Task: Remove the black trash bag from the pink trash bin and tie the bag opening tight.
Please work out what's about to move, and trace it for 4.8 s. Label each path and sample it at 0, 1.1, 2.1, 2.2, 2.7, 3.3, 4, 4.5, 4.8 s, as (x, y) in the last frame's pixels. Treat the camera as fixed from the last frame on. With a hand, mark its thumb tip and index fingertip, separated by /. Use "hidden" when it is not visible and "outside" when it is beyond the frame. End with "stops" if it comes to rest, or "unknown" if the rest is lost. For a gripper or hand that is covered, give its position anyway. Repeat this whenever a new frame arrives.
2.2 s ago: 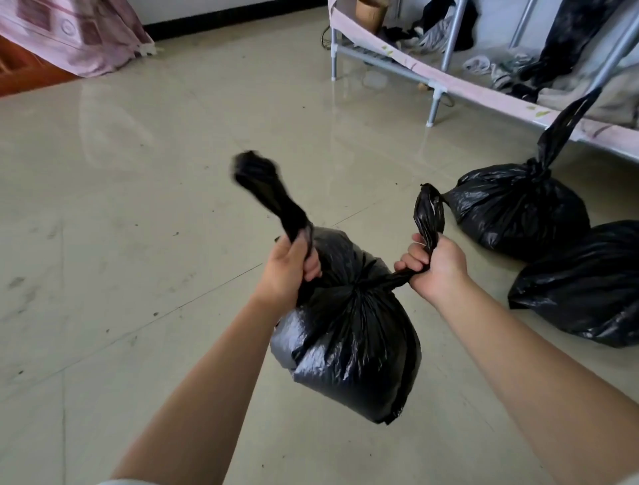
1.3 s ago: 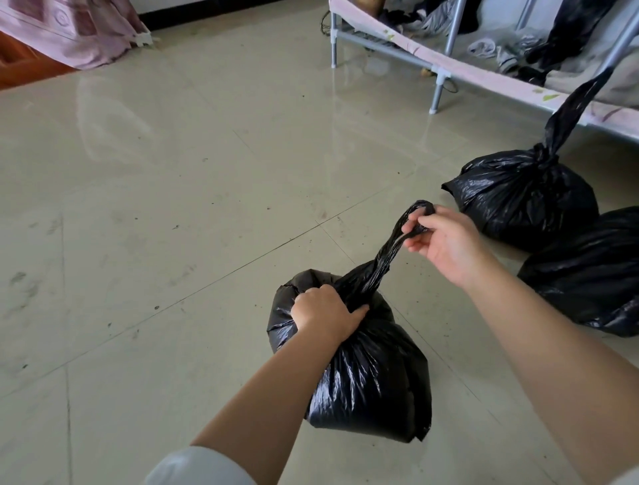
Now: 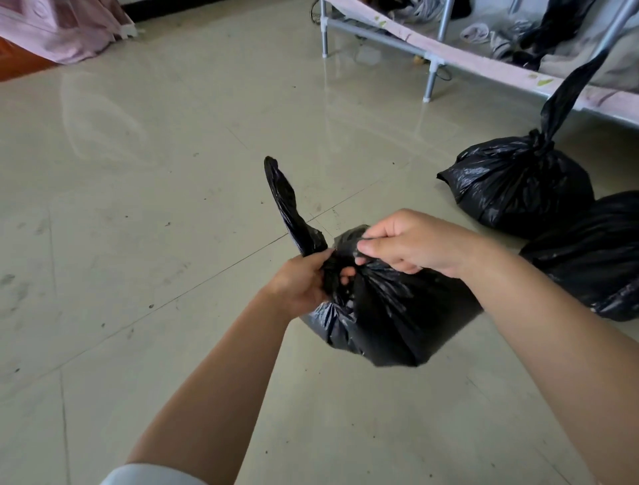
black trash bag: (389, 305) (395, 322) (381, 341) (379, 341) (371, 360) (373, 361) (362, 365) (375, 362) (399, 342)
left hand: (334, 251)/(350, 256) (347, 316)/(363, 300) (334, 273)/(339, 267) (339, 278)/(341, 275) (334, 308)/(334, 297) (338, 273)/(345, 272) (280, 268)/(283, 292) (309, 234)/(304, 244) (408, 151)/(405, 158)
right hand: (356, 243)/(360, 263) (388, 278)/(349, 254) (373, 282)/(369, 287) (375, 284)/(373, 290) (381, 262)/(370, 264) (371, 281)/(372, 286) (381, 337)/(400, 339) (412, 305)/(425, 315) (486, 218)/(497, 229)

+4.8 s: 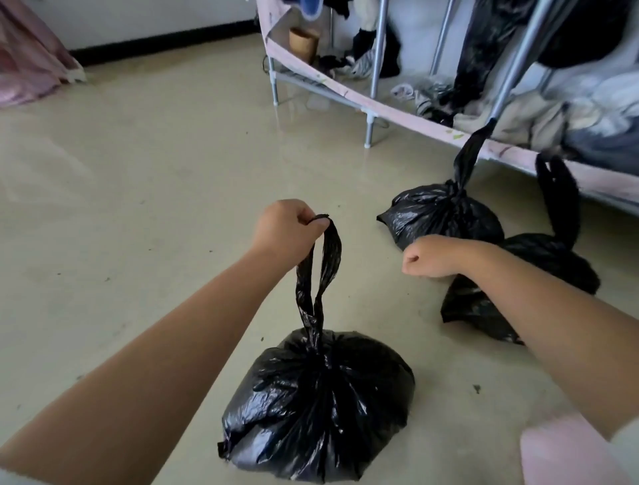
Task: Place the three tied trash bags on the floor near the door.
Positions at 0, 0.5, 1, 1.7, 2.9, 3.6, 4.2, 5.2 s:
black trash bag: (319, 405) (416, 243) (404, 232) (399, 194) outside outside outside outside
black trash bag: (441, 216) (441, 216) (441, 216) (450, 192) outside outside outside outside
black trash bag: (529, 280) (510, 296) (502, 300) (500, 276) outside outside outside outside
left hand: (323, 218)/(317, 229) (407, 147)/(403, 155) (425, 129)/(416, 140) (421, 125)/(412, 135) outside outside outside outside
right hand: (404, 268)/(414, 278) (553, 176)/(548, 179) (489, 139)/(493, 152) (493, 127)/(488, 133) outside outside outside outside

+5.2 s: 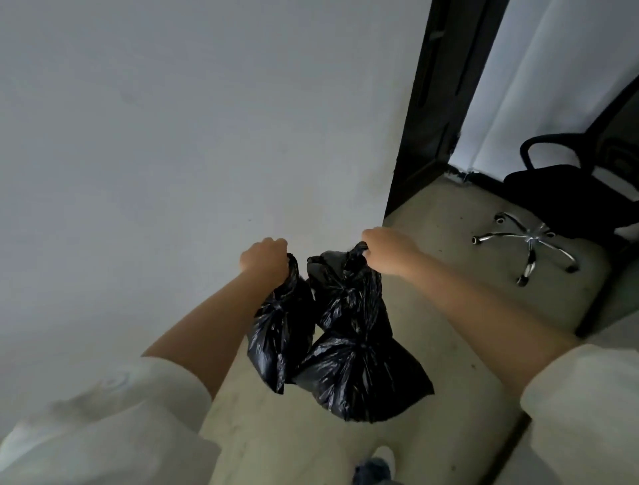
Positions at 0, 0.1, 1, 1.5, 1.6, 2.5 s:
black trash bag: (280, 330) (309, 296) (344, 241) (337, 264) (337, 264) (342, 246)
black trash bag: (341, 288) (364, 257) (360, 231) (351, 251) (350, 253) (356, 238)
black trash bag: (364, 375) (385, 329) (379, 248) (371, 266) (372, 268) (378, 227)
left hand: (282, 253)/(277, 248) (302, 235)/(297, 232) (341, 241)/(338, 245) (344, 265)/(340, 269) (343, 264)/(340, 269) (358, 235)/(354, 238)
right hand: (365, 246)/(370, 248) (379, 225)/(386, 228) (384, 238)/(387, 242) (371, 261)/(372, 262) (377, 262)/(376, 263) (381, 220)/(379, 224)

